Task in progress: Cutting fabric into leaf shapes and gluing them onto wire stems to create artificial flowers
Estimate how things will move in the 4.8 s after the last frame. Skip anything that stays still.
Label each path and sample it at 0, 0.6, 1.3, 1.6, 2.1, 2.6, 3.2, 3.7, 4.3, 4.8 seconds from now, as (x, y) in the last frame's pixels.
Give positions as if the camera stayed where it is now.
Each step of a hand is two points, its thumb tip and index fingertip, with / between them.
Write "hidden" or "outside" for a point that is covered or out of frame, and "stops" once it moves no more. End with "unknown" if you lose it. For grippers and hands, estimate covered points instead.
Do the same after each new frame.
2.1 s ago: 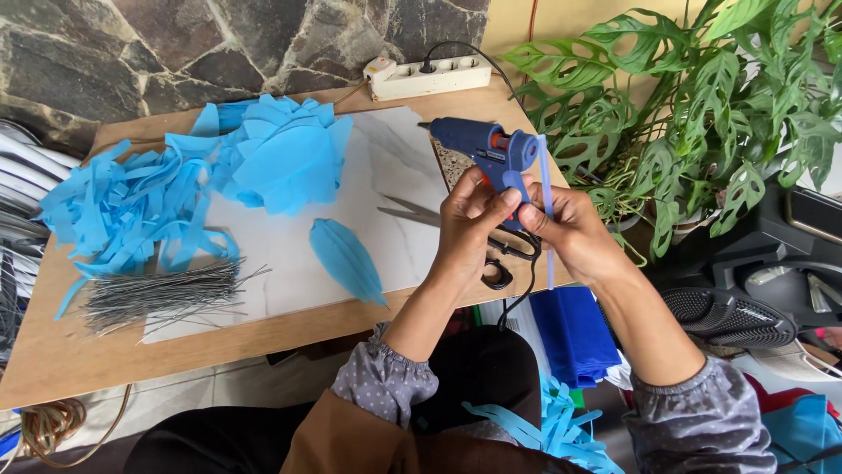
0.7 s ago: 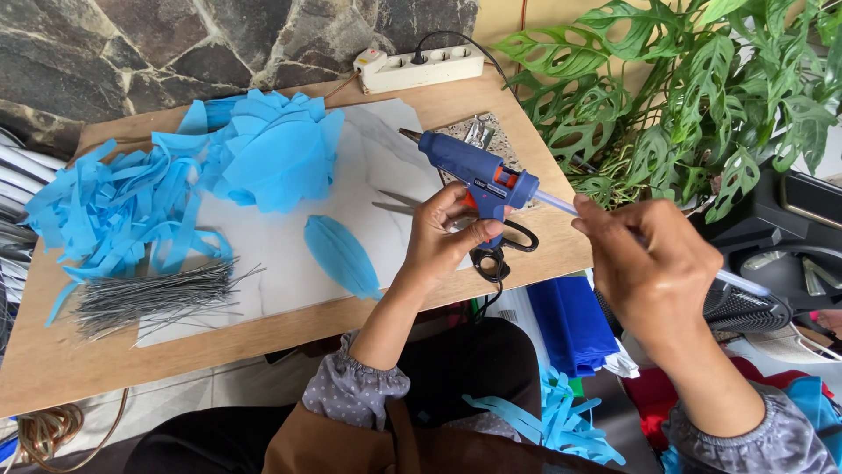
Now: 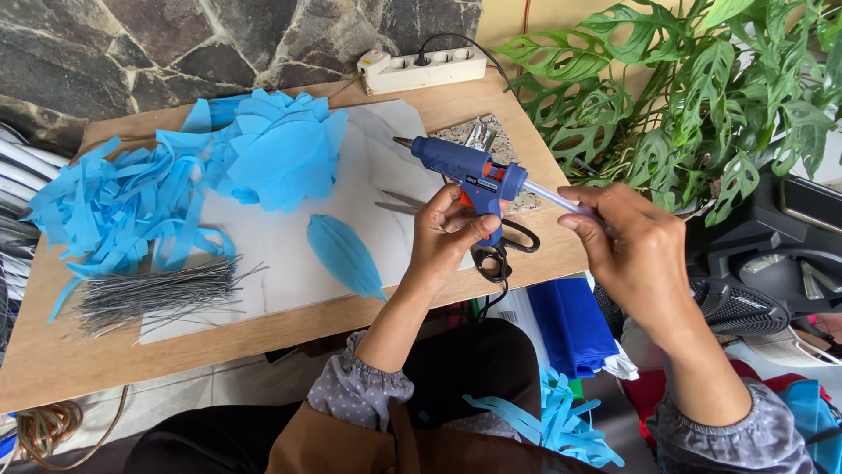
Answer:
blue hot glue gun: (470, 171) (461, 172) (484, 190) (461, 219) (431, 241) (404, 251) (389, 262) (384, 263) (394, 262) (397, 261)
long translucent glue stick: (612, 224) (608, 235) (610, 292) (611, 278) (571, 275) (531, 259) (513, 265) (509, 270) (516, 264) (516, 252)
blue fabric leaf with wire stem: (345, 255) (345, 255) (345, 255) (345, 255) (339, 252) (330, 247) stops
left hand: (496, 224)/(487, 198) (491, 227)/(477, 195) (489, 268)/(410, 196) (334, 282)/(343, 269) (371, 293)/(372, 296) (341, 256)/(335, 251) (325, 245)/(327, 241) stops
right hand: (567, 216)/(568, 192) (519, 300)/(531, 266) (459, 215)/(462, 225) (450, 240)/(462, 267) (425, 262)/(437, 281) (399, 268)/(416, 290) (388, 280)/(408, 300) (380, 283)/(410, 306) (392, 277)/(411, 292) (392, 283)/(400, 274)

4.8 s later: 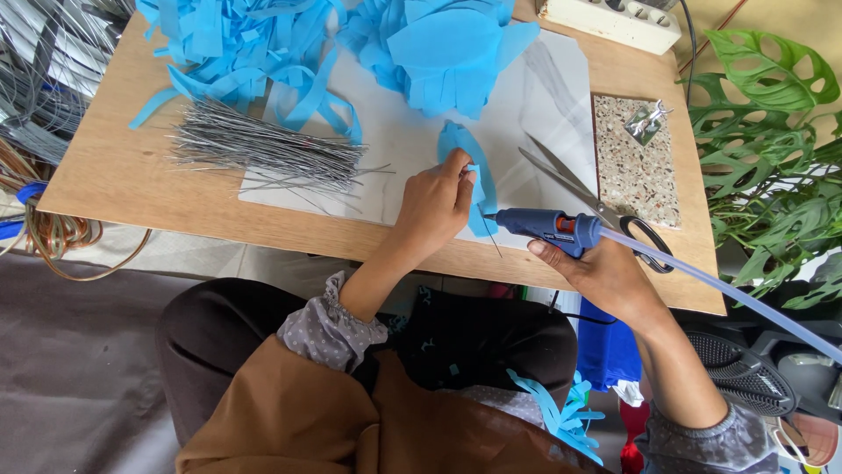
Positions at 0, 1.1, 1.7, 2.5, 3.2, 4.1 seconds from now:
blue hot glue gun: (549, 229) (552, 234) (557, 236) (554, 240) (558, 246) (735, 188)
long translucent glue stick: (726, 288) (728, 291) (728, 293) (725, 294) (731, 319) (491, 322)
left hand: (469, 173)/(470, 168) (468, 174)/(470, 168) (466, 174)/(470, 166) (466, 174)/(469, 169) (476, 190)/(478, 183) (475, 193)/(475, 187)
right hand: (536, 250)/(540, 243) (543, 254)/(548, 248) (547, 257)/(552, 254) (545, 264)/(555, 265) (546, 265)/(558, 270) (730, 204)/(762, 187)

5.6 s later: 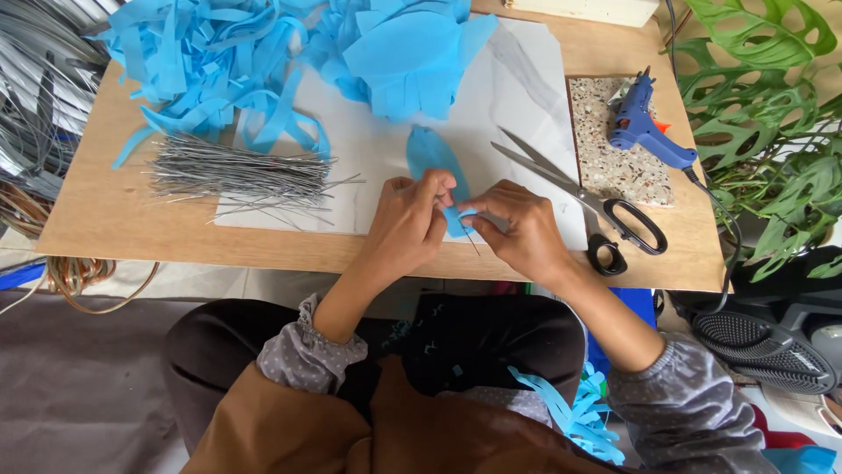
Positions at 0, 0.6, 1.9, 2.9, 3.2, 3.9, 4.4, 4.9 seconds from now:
blue fabric leaf with wire stem: (438, 180) (439, 175) (442, 181) (455, 177) (460, 181) (472, 187) (480, 198) (463, 175)
black-handled scissors: (583, 196) (583, 196) (589, 199) (582, 263) (543, 254) (528, 255) (622, 229) (605, 182)
left hand: (441, 207)/(453, 187) (439, 226)/(464, 219) (473, 240)/(468, 238) (461, 228)/(457, 230) (465, 236)/(463, 236) (469, 238)/(471, 237) (470, 228)/(468, 229) (474, 232)/(474, 228)
right hand: (468, 219)/(460, 211) (473, 233)/(473, 234) (635, 264)/(636, 218) (645, 324)/(596, 257) (605, 308)/(555, 249) (592, 301)/(538, 248) (634, 298)/(641, 235) (609, 234)/(628, 204)

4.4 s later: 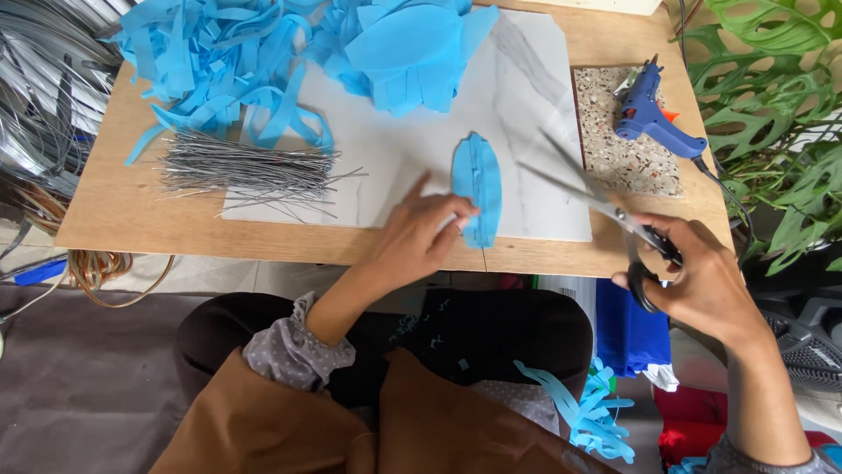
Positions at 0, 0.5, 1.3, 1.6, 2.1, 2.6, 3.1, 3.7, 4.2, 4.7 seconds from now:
blue fabric leaf with wire stem: (476, 188) (460, 167) (459, 170) (459, 170) (458, 212) (465, 252) (466, 256) (467, 268) (478, 268) (487, 279)
black-handled scissors: (618, 215) (600, 168) (595, 172) stops
left hand: (465, 217)/(463, 219) (470, 222)/(470, 218) (435, 304)/(435, 298) (434, 314)/(422, 293) (427, 242)/(406, 201) (444, 224)/(442, 220) (440, 221)/(439, 219) (475, 274)/(466, 264) (482, 275)/(469, 260) (491, 290)/(478, 277)
right hand: (635, 284)/(640, 220) (609, 221)/(628, 190) (615, 223)/(609, 184) (493, 171)/(497, 165) (460, 208)/(480, 189) (473, 254)/(506, 230) (475, 257)/(509, 237) (478, 277)/(486, 259) (504, 300)/(535, 260) (668, 167)/(681, 110)

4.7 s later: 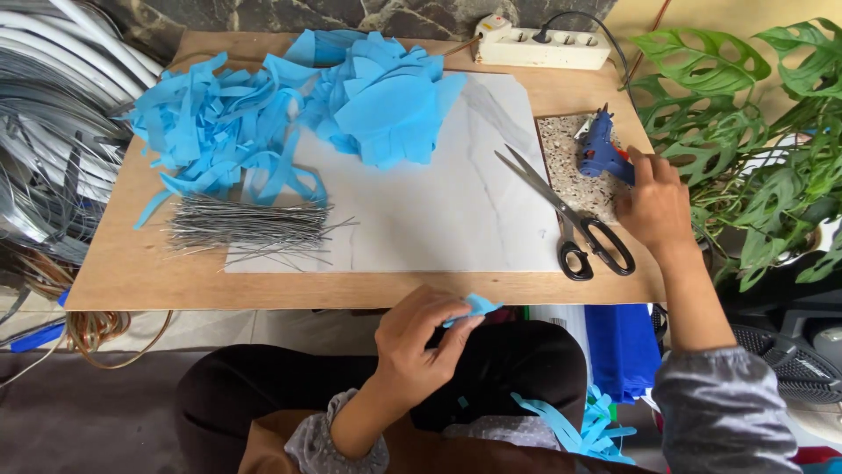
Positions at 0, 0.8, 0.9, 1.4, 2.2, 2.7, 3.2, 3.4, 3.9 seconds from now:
blue hot glue gun: (603, 150) (748, 318) (733, 359) (706, 379) (713, 401) (712, 415) (725, 426) (722, 396) (751, 313)
blue fabric leaf with wire stem: (474, 308) (526, 325) (533, 327) (542, 336) (545, 337) (545, 339) (549, 344) (544, 347) (518, 374)
left hand: (479, 318)/(465, 306) (542, 350)/(538, 352) (549, 350)/(548, 358) (562, 365)/(559, 375) (566, 363)/(562, 380) (560, 369)/(559, 382) (556, 357)/(542, 368) (546, 354)/(531, 323) (511, 330)/(511, 317)
right hand: (630, 197)/(633, 147) (728, 349)/(709, 311) (722, 403)/(708, 354) (691, 420)/(700, 373) (685, 431)/(714, 386) (697, 425)/(704, 384) (701, 424)/(712, 394) (665, 407)/(694, 368) (716, 323)/(728, 309)

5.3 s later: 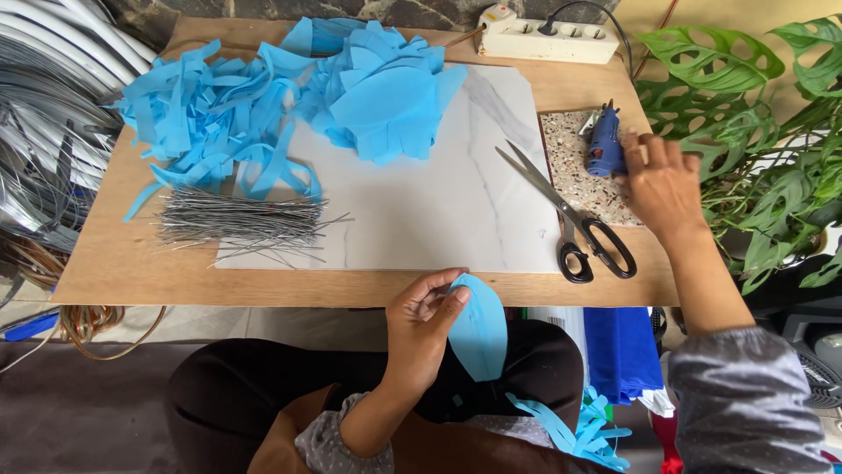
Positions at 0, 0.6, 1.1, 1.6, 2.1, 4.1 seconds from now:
blue fabric leaf with wire stem: (478, 327) (458, 296) (449, 271) (327, 174) (406, 216) hidden
left hand: (466, 298)/(465, 276) (428, 253)/(427, 259) (415, 222)/(411, 222) (246, 138)/(249, 138) (342, 174)/(342, 175) unknown
right hand: (619, 175)/(633, 126) (467, 323)/(463, 316) (478, 321)/(476, 323) (527, 433)/(521, 438) (445, 265)/(443, 243) (390, 119)/(352, 95)

